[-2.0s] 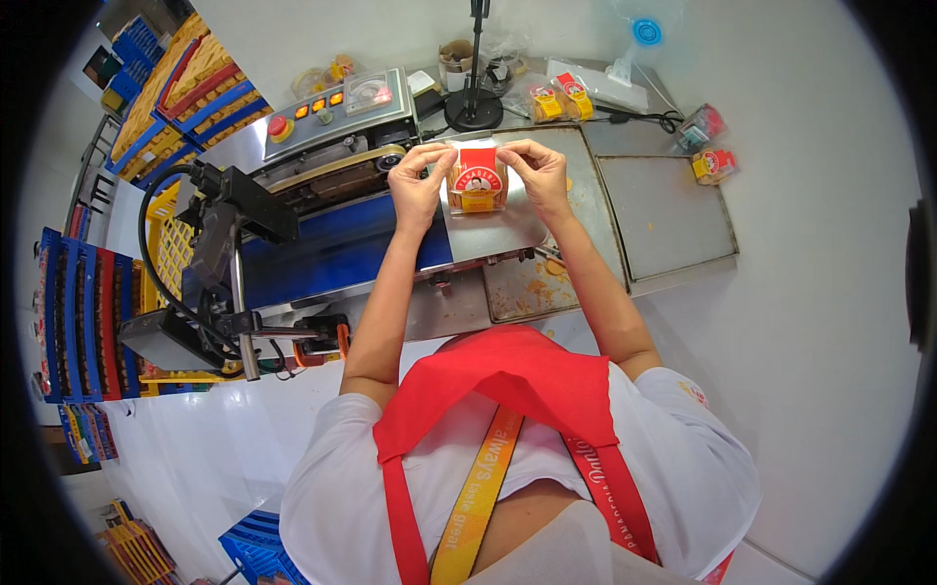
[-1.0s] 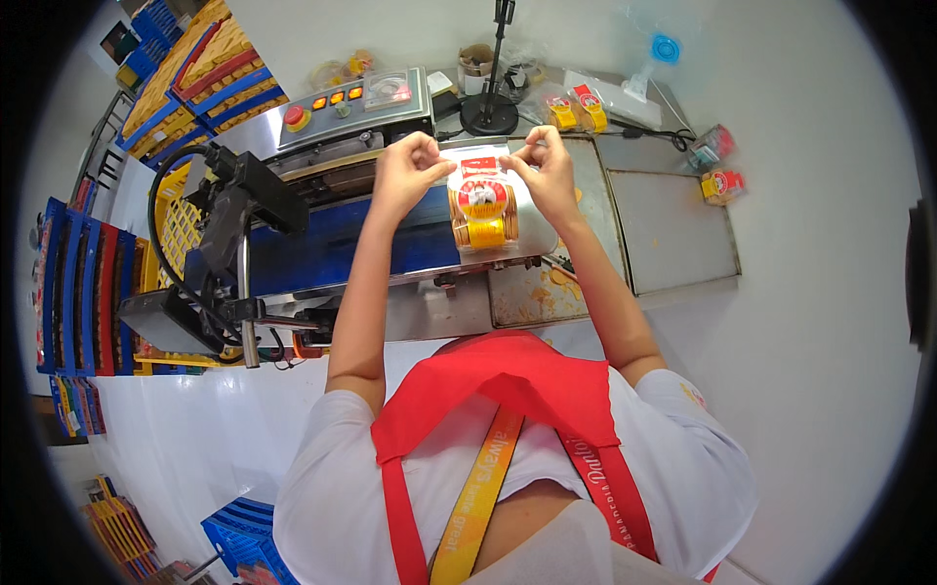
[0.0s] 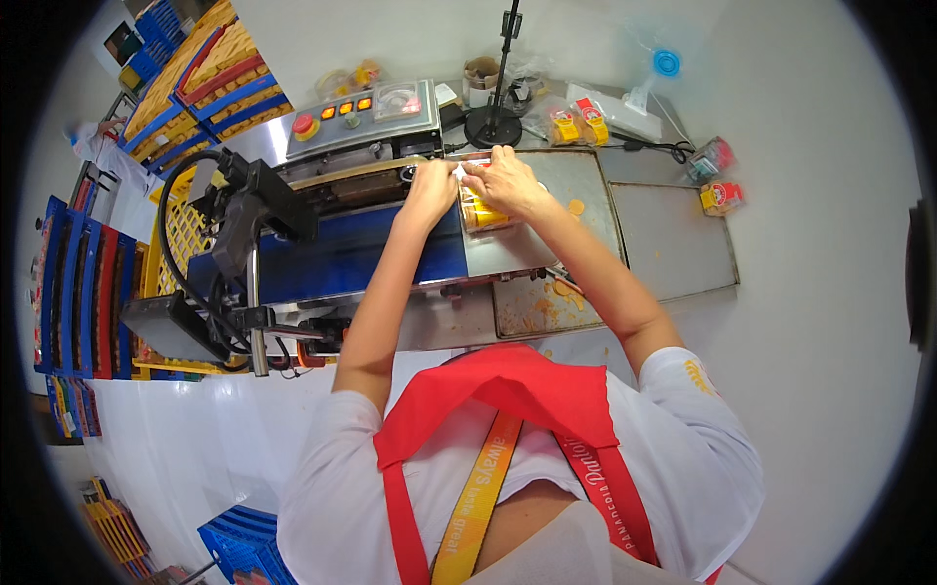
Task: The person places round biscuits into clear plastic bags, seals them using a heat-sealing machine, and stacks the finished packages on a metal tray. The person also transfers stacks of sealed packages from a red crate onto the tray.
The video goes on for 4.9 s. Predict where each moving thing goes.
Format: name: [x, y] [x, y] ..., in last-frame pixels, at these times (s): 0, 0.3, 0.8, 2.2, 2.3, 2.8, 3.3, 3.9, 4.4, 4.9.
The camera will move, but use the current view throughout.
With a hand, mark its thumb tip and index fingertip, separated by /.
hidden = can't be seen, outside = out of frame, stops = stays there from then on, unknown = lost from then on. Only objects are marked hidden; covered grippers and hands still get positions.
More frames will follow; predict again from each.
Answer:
clear biscuit bag with red and yellow label: [485, 202] [442, 210] [332, 238] [332, 238] [332, 238] [332, 238] [332, 238] [332, 238] hidden hidden
clear biscuit bag with red and yellow label: [717, 197] [717, 197] [717, 197] [580, 167] [566, 167] [491, 167] [498, 176] [484, 198] [497, 198] [496, 200]
left hand: [454, 178]/[455, 164] [435, 233]/[420, 199] [510, 292]/[515, 263] [563, 137]/[586, 146] [543, 140]/[576, 150] [488, 183]/[465, 151] [480, 169]/[476, 160] [475, 172]/[478, 168] [484, 175]/[484, 170] [483, 181]/[482, 173]
right hand: [463, 183]/[463, 166] [427, 188]/[435, 175] [507, 169]/[512, 142] [639, 123]/[640, 70] [618, 116]/[633, 59] [519, 184]/[536, 166] [530, 169]/[528, 167] [530, 179]/[523, 180] [530, 182]/[527, 179] [532, 178]/[530, 174]

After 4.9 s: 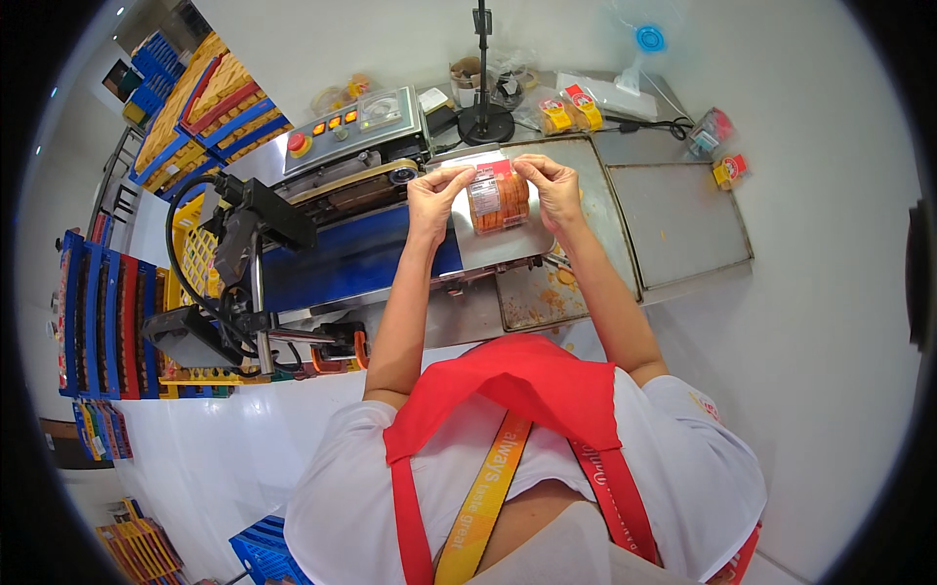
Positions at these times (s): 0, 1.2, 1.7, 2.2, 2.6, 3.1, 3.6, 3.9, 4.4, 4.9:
clear biscuit bag with red and yellow label: [496, 195] [481, 197] [437, 220] [385, 228] [325, 251] stops
clear biscuit bag with red and yellow label: [728, 171] [728, 171] [728, 171] [728, 171] [726, 171] [645, 119] [545, 145] [506, 136] [496, 162] [495, 173]
left hand: [471, 175]/[470, 168] [450, 165]/[451, 159] [432, 232]/[420, 201] [451, 256]/[452, 239] [509, 271]/[512, 265] [616, 183]/[616, 124] [503, 131]/[536, 137] [478, 151]/[469, 125] [472, 164]/[469, 155] [468, 158]/[470, 152]
right hand: [519, 168]/[516, 164] [470, 165]/[476, 164] [423, 186]/[430, 177] [634, 121]/[635, 121] [739, 170]/[743, 166] [665, 99]/[664, 110] [570, 87]/[581, 22] [521, 158]/[555, 104] [517, 160]/[520, 154] [513, 149]/[512, 149]

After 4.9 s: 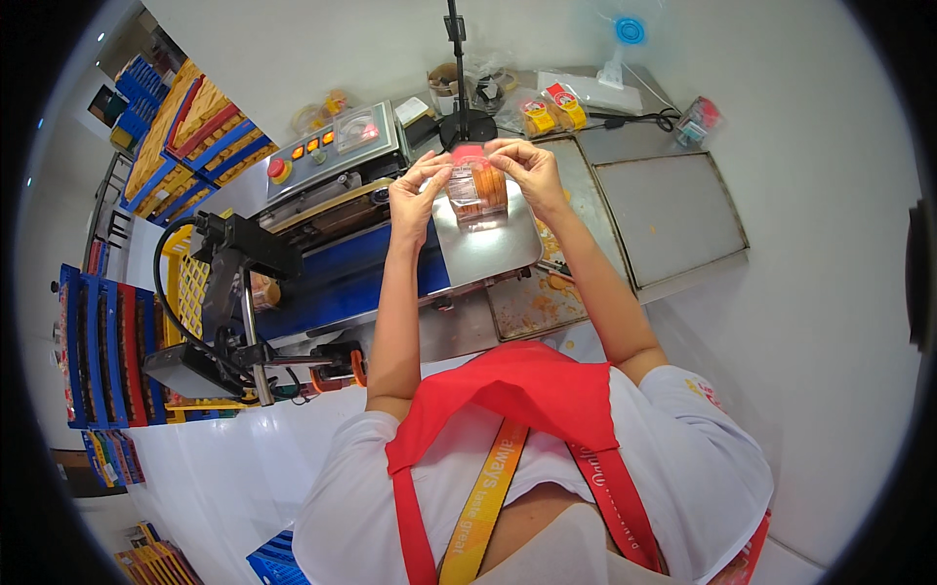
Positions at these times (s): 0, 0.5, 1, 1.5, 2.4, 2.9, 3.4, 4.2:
clear biscuit bag with red and yellow label: [476, 186] [473, 217] [473, 200] [468, 207] [416, 208] [399, 211] stops
left hand: [447, 173]/[449, 167] [440, 185]/[420, 173] [435, 174]/[432, 166] [436, 177]/[438, 174] [465, 419]/[463, 406] [393, 475]/[390, 465] [321, 500]/[317, 491] [203, 365]/[204, 356]
right hand: [493, 161]/[492, 160] [486, 174]/[484, 171] [476, 167]/[483, 160] [449, 185]/[447, 174] [416, 172]/[419, 163] [259, 274]/[255, 248] [204, 439]/[185, 424] [226, 341]/[217, 333]

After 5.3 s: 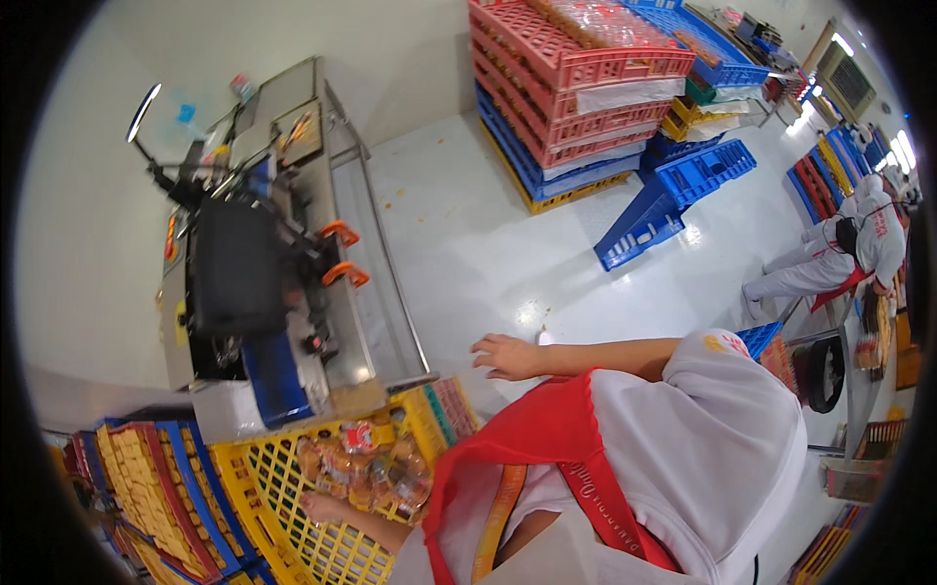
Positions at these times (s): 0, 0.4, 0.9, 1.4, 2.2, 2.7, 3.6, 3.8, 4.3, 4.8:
row of bagged biscuits: hidden hidden [613, 42] [608, 61] [612, 66] outside [270, 96] [264, 94] [266, 95] [262, 84]
left hand: [297, 491]/[295, 493] [174, 356]/[155, 352] outside [604, 44]/[592, 40] [604, 51]/[594, 54] outside [265, 93]/[263, 101] [268, 94]/[264, 100] [278, 106]/[254, 112] [274, 89]/[251, 100]
right hand: [492, 382]/[480, 369] [570, 270]/[569, 258] [603, 22]/[618, 33] [618, 59]/[627, 74] [628, 71]/[633, 79] outside [275, 80]/[275, 83] [262, 75]/[259, 73] [274, 90]/[265, 88] [319, 60]/[315, 52]

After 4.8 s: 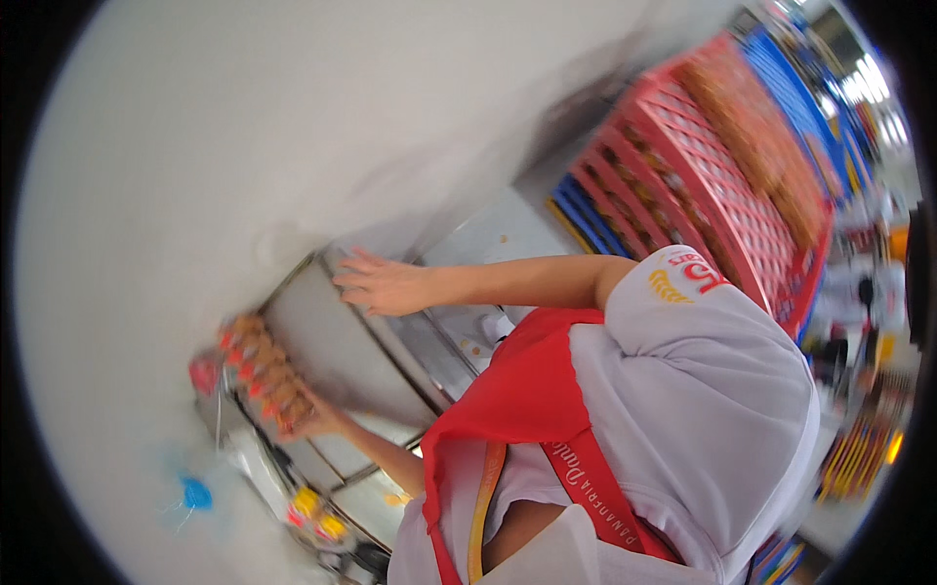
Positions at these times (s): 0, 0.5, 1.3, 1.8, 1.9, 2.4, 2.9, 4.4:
row of bagged biscuits: [759, 160] [759, 160] [749, 163] [753, 160] [750, 149] [641, 52] [345, 362] [312, 426]
left hand: [303, 381]/[274, 414] [563, 13]/outside [745, 137]/[739, 135] [766, 141]/[761, 142] [769, 133]/[764, 134] [688, 56]/[672, 57] [341, 412]/[345, 404] [323, 535]/[329, 521]
right hand: [367, 306]/[345, 289] [781, 179]/[789, 199] [758, 180]/[778, 191] [759, 189]/[772, 184] [757, 181]/[772, 174] [675, 75]/[676, 38] [356, 298]/[304, 267] [349, 446]/[330, 449]

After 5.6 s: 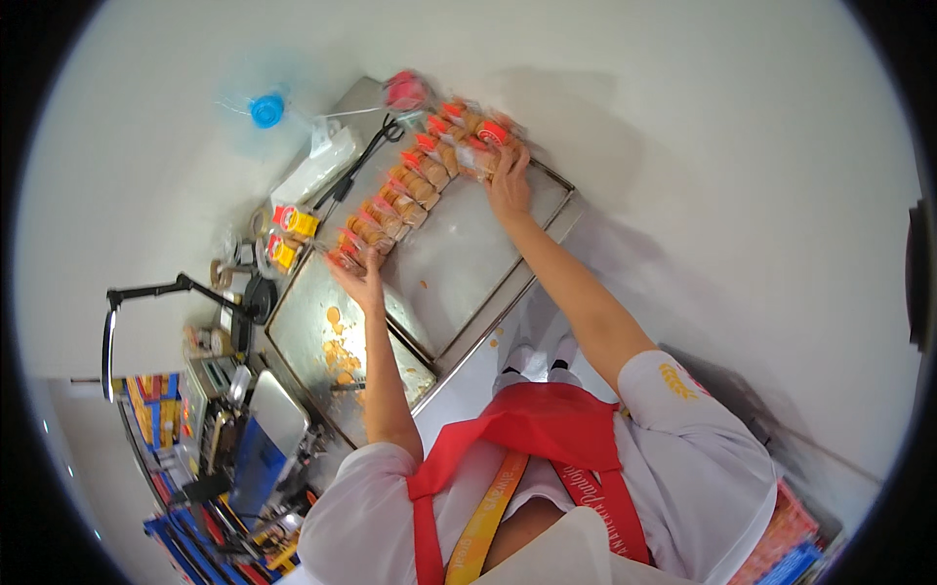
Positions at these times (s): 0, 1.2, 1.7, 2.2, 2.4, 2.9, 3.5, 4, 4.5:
clear biscuit bag with red and yellow label: [485, 151] [479, 207] [479, 207] [479, 207] [479, 207] [479, 207] [472, 187] [488, 162] [478, 169]
row of bagged biscuits: [772, 549] [772, 549] [767, 517] [749, 524] [763, 530] [635, 344] [410, 256] [415, 252] [418, 252]
left hand: [365, 252]/[318, 261] [706, 242]/[725, 200] [779, 515]/[793, 501] [754, 519]/[759, 515] [762, 522]/[770, 519] [601, 356]/[596, 344] [406, 280]/[378, 276] [438, 276]/[379, 277] [441, 276]/[389, 272]
right hand: [487, 178]/[506, 144] [754, 493]/[754, 499] [766, 517]/[749, 523] [739, 528]/[738, 527] [754, 537]/[760, 533] [664, 346]/[687, 300] [480, 217]/[467, 189] [497, 158]/[501, 151] [438, 239]/[447, 196]

